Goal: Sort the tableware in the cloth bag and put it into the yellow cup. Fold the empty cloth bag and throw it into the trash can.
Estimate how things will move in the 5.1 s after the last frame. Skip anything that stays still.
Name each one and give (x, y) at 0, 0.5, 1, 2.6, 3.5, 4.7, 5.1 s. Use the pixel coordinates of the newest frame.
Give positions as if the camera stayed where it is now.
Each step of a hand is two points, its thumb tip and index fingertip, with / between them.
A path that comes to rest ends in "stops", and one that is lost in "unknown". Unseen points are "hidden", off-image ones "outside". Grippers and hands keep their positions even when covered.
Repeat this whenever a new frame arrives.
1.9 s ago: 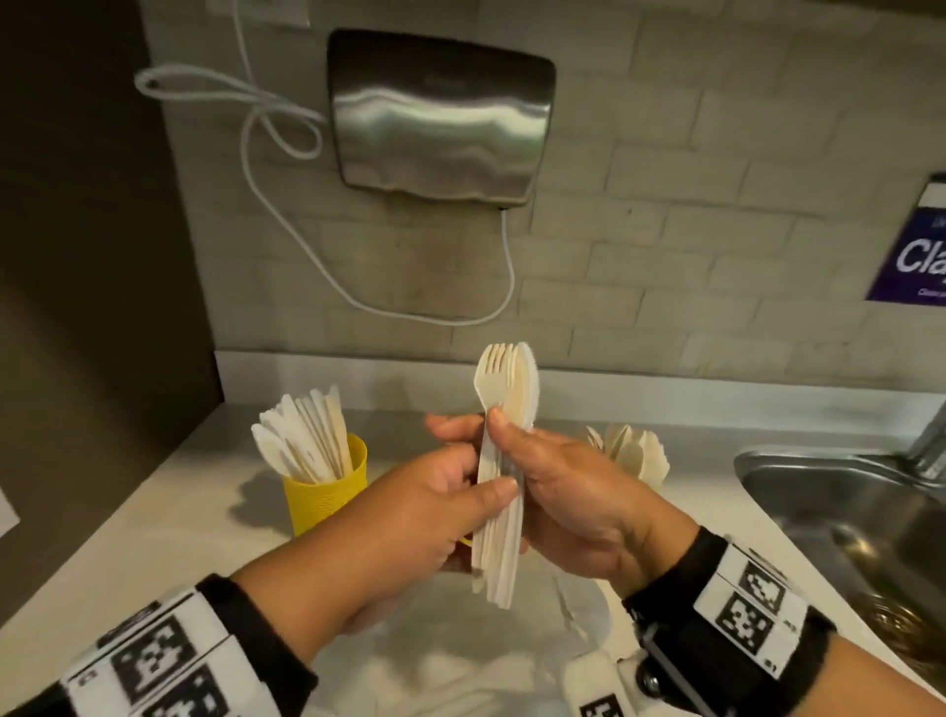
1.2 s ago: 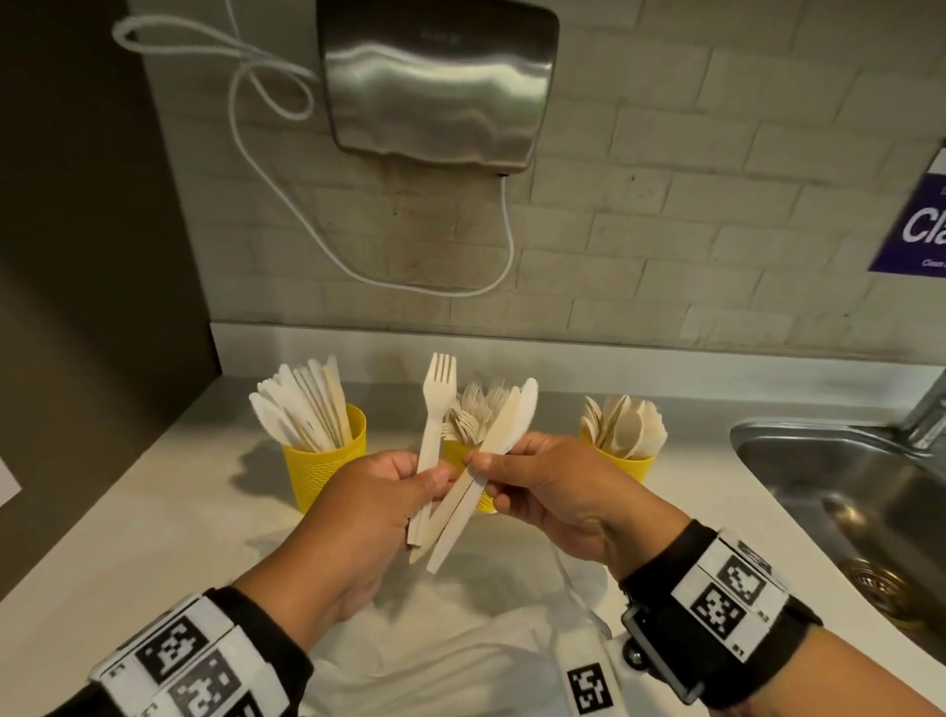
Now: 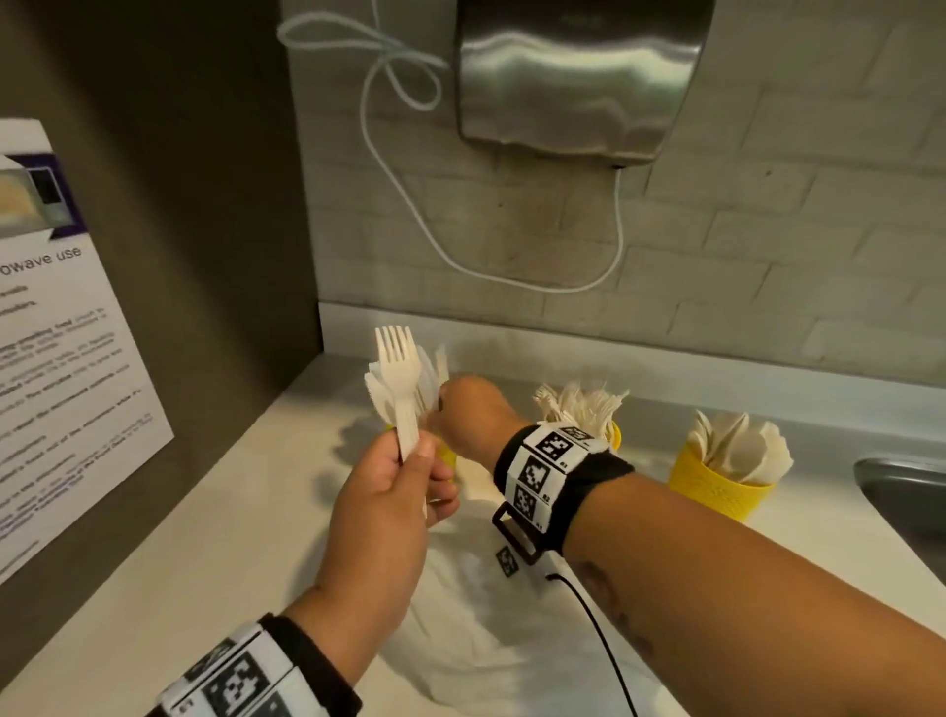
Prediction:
white plastic fork: (406, 418) (548, 366) hidden hidden hidden hidden hidden
white cloth bag: (495, 621) (495, 621) (495, 621) hidden (562, 585) (497, 600) (523, 560)
left hand: (422, 438)/(444, 444) (536, 413)/(562, 421) unknown
right hand: (432, 416)/(443, 423) (524, 389)/(517, 384) unknown

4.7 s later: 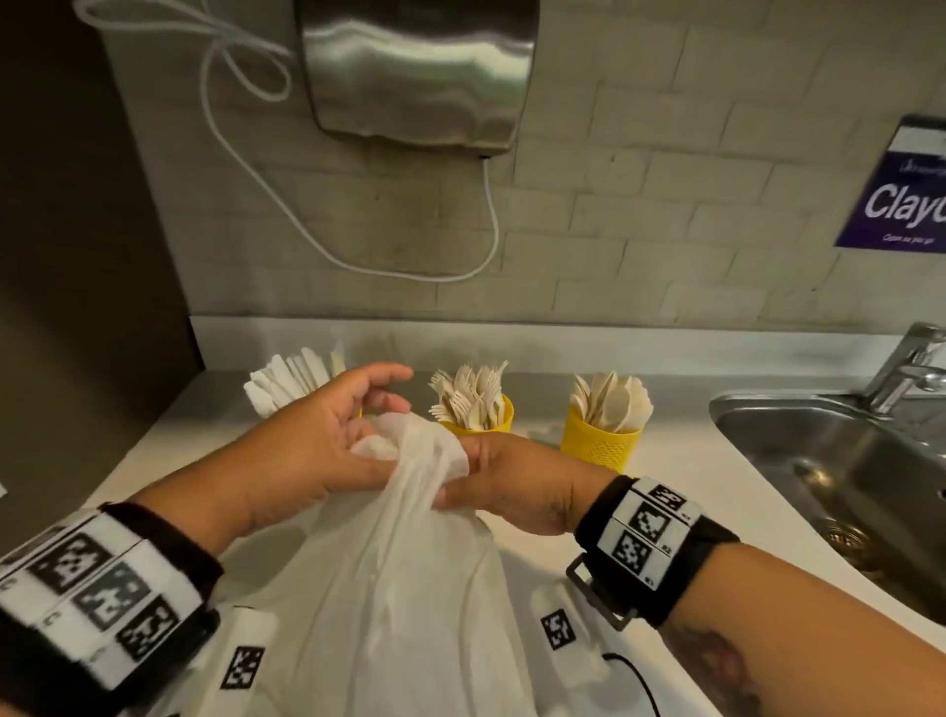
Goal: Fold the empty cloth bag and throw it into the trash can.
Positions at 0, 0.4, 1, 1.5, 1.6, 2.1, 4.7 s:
white cloth bag: (399, 584) (417, 539) (387, 541) (404, 579) (410, 569) (441, 554) (482, 463)
left hand: (416, 482)/(424, 388) (297, 447)/(324, 405) (175, 695)/(207, 591) (312, 597)/(338, 578) (333, 554)/(318, 556) (455, 596)/(480, 523) (462, 436)/(443, 367)
right hand: (431, 506)/(400, 474) (514, 510)/(483, 466) (610, 542)/(613, 545) (539, 517)/(556, 535) (540, 514)/(555, 525) (545, 516)/(540, 484) (517, 499)/(527, 437)

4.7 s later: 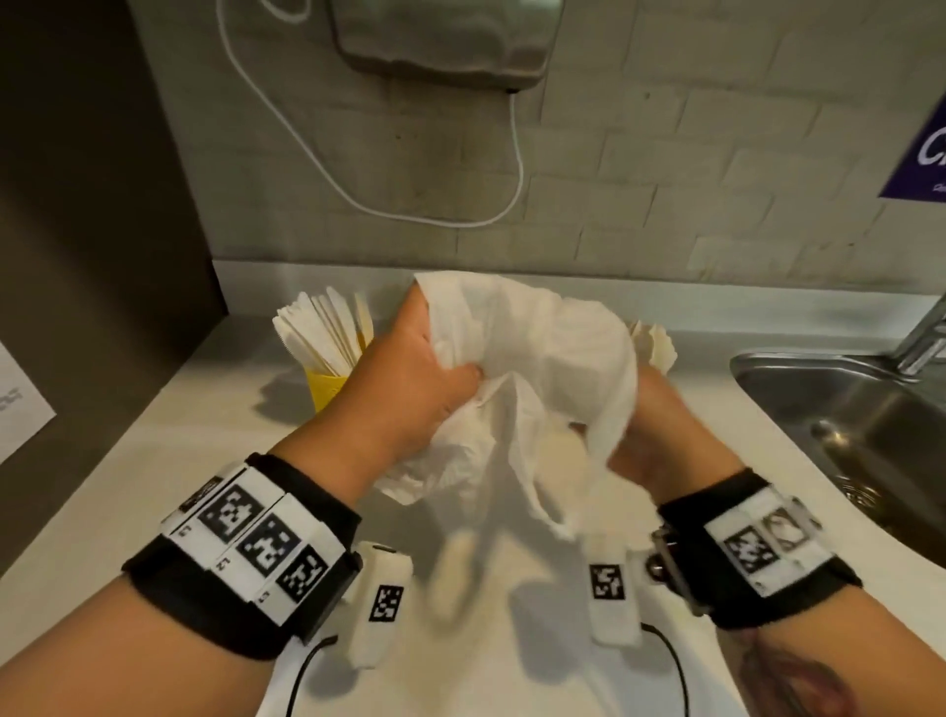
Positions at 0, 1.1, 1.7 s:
white cloth bag: (510, 392) (512, 377) (524, 341)
left hand: (490, 366)/(473, 298) (520, 418)/(476, 295) (507, 333)/(499, 304)
right hand: (544, 425)/(556, 368) (542, 331)/(558, 314) (494, 355)/(523, 306)

